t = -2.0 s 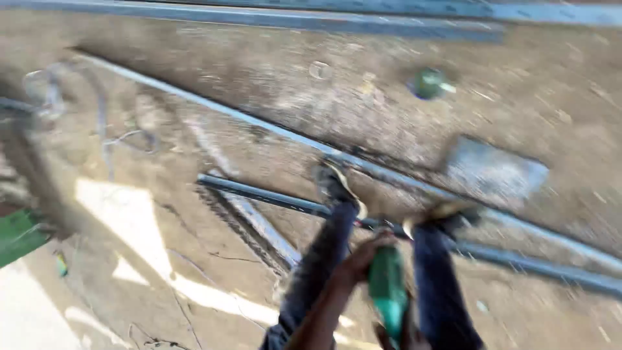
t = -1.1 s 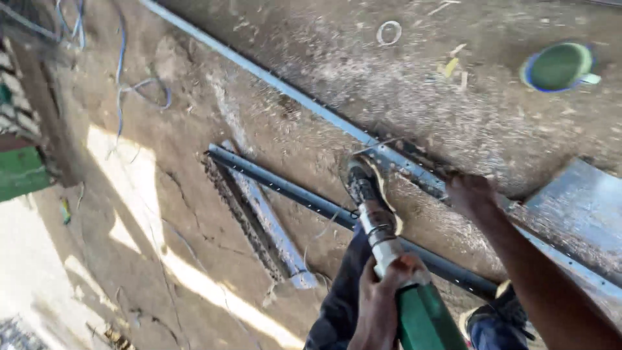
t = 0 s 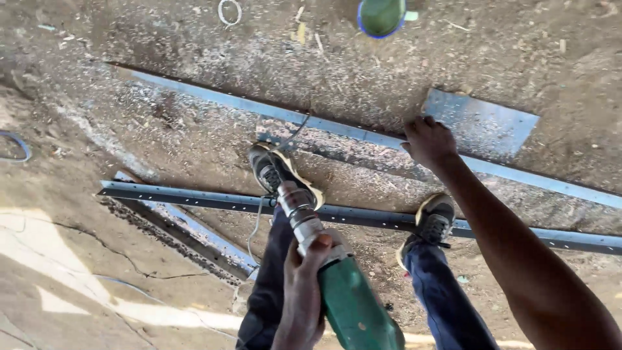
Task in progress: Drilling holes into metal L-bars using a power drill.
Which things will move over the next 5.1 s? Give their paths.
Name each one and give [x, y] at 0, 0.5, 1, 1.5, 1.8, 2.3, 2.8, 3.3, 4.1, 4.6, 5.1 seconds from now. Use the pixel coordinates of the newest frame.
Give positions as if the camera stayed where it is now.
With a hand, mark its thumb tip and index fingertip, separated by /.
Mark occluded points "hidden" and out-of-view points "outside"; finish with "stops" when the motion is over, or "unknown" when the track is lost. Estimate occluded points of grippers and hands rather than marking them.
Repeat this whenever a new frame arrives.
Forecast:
green power drill: [336, 277] [327, 277] [321, 279] [329, 275] [319, 275] [315, 275] [319, 273] [314, 273] [298, 286] [301, 276] [329, 210]
long metal L-bar with tapered end: [418, 147] [397, 168] [418, 170] stops
left hand: [329, 240]/[329, 229] [316, 244]/[317, 236] [316, 237]/[312, 233] [315, 234]/[317, 224] [313, 237]/[315, 228] [306, 235]/[309, 226] [316, 239]/[317, 231] [310, 240]/[312, 233] [294, 241]/[292, 236] [284, 220]/[292, 238] [306, 165]/[317, 176]
right hand: [407, 146]/[411, 126] [398, 164]/[395, 152] [442, 304]/[443, 282] [412, 280]/[431, 261] [408, 254]/[415, 248] [412, 280]/[416, 258] [415, 275]/[421, 260] [409, 268]/[406, 259] [352, 267]/[348, 250] [303, 339]/[340, 293] [367, 231]/[373, 217]

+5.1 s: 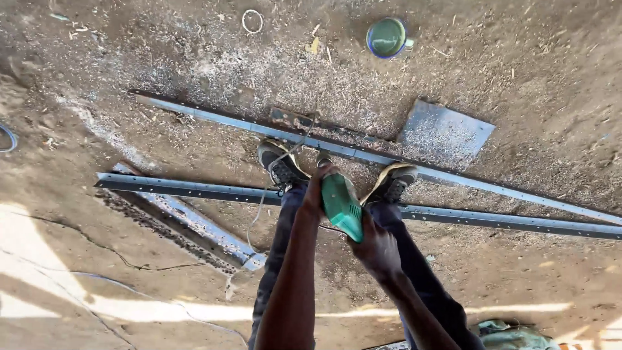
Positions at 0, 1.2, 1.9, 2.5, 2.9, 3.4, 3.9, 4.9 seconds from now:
green power drill: [339, 199] [338, 195] [322, 197] [320, 185] [322, 188] [318, 185] [318, 183] [323, 181]
left hand: [334, 161]/[341, 170] [335, 159]/[342, 171] [310, 199]/[302, 201] [296, 198]/[304, 192] [299, 193]/[312, 192] [294, 198]/[301, 189] [297, 199]/[302, 192] [299, 192]/[304, 189]
right hand: [365, 218]/[369, 206] [349, 235]/[359, 208] [331, 244]/[341, 212] [324, 233]/[334, 215] [328, 240]/[339, 207] [322, 235]/[334, 204] [329, 230]/[340, 201] [327, 228]/[339, 202]

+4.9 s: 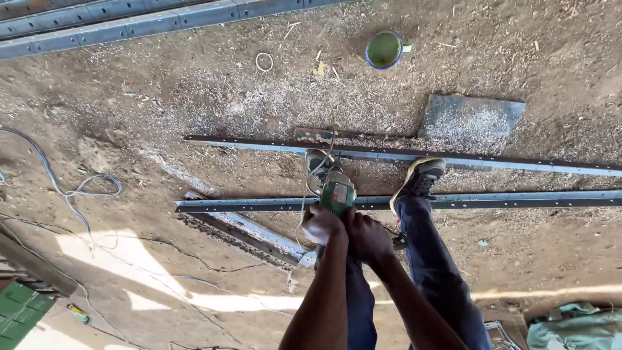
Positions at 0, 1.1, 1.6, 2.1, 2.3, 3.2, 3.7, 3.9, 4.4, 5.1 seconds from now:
left hand: [316, 208]/[321, 203] [315, 204]/[323, 199] [315, 203]/[321, 196] [315, 204]/[321, 198] [314, 199]/[319, 195] [330, 193]/[336, 192] stops

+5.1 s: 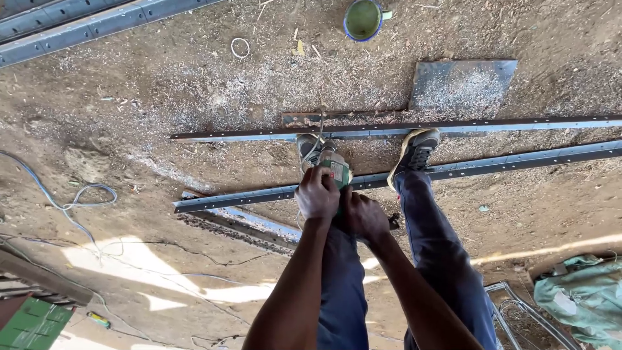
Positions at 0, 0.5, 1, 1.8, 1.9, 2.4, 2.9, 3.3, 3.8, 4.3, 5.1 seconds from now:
green power drill: [335, 171] [335, 172] [335, 170] [335, 170] [334, 168] [336, 169] [336, 170] [336, 171] [335, 190] [338, 190] [339, 183]
left hand: [326, 177]/[330, 176] [324, 176]/[330, 174] [327, 178]/[331, 176] [325, 177]/[329, 176] [326, 177]/[330, 176] [326, 175]/[331, 174] [323, 176]/[329, 175] [321, 177]/[327, 175] [360, 169]/[323, 169] stops
right hand: [346, 213]/[348, 188] [345, 212]/[349, 188] [346, 213]/[346, 183] [343, 211]/[343, 186] [345, 211]/[344, 181] [348, 211]/[347, 192] [345, 211]/[346, 191] [342, 212]/[345, 195] [345, 209]/[350, 199] [354, 209]/[351, 200] [358, 207]/[355, 198]

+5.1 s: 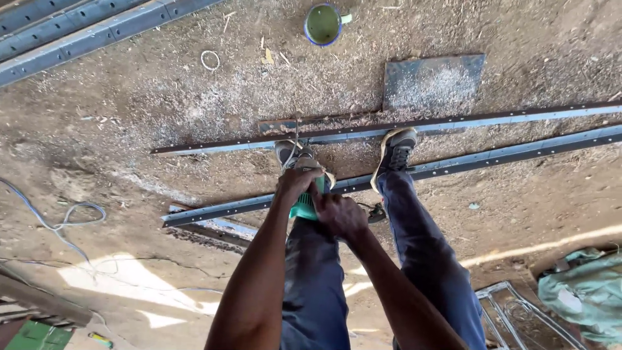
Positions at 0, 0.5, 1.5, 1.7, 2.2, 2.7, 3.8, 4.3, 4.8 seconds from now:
green power drill: [307, 191] [304, 193] [336, 202] [338, 202] [340, 205] [347, 203] [350, 201] [344, 197] [344, 195]
left hand: [330, 172]/[305, 176] [323, 172]/[316, 190] [354, 192]/[330, 176] [356, 190]/[325, 182] [363, 190]/[332, 186] [361, 185]/[342, 188] [364, 178]/[348, 185] [342, 193]/[328, 193] [329, 201]/[327, 196]
right hand: [325, 214]/[323, 204] [325, 209]/[328, 209] [345, 231]/[347, 196] [346, 228]/[347, 194] [351, 228]/[349, 196] [368, 224]/[355, 195] [366, 226]/[359, 193] [360, 226]/[351, 200] [358, 230]/[352, 202]

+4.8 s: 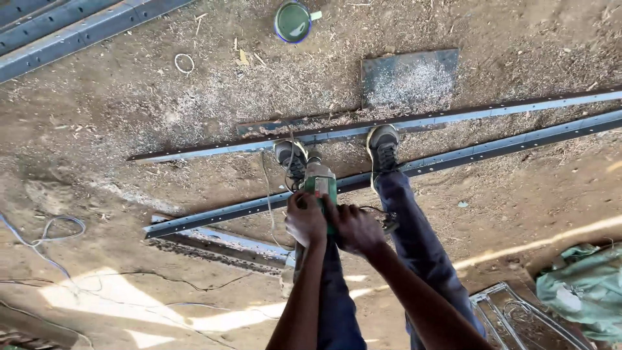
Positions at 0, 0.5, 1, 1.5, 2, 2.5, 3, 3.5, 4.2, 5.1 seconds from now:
green power drill: [321, 191] [323, 189] [326, 186] [329, 176] [331, 171] [333, 170] [336, 171] [330, 170] stops
left hand: [306, 197]/[304, 192] [319, 188]/[309, 185] [322, 184]/[320, 183] [326, 179]/[325, 179] [320, 178]/[324, 177] [319, 177]/[325, 175] [327, 178]/[331, 177] [316, 173]/[321, 171] stops
right hand: [335, 225]/[327, 197] [341, 228]/[331, 195] [351, 222]/[338, 192] [351, 210]/[343, 182] [349, 209]/[345, 188] [348, 205]/[348, 191] [356, 208]/[353, 197] [343, 201]/[342, 181] [339, 207]/[338, 195] [341, 202]/[334, 175]

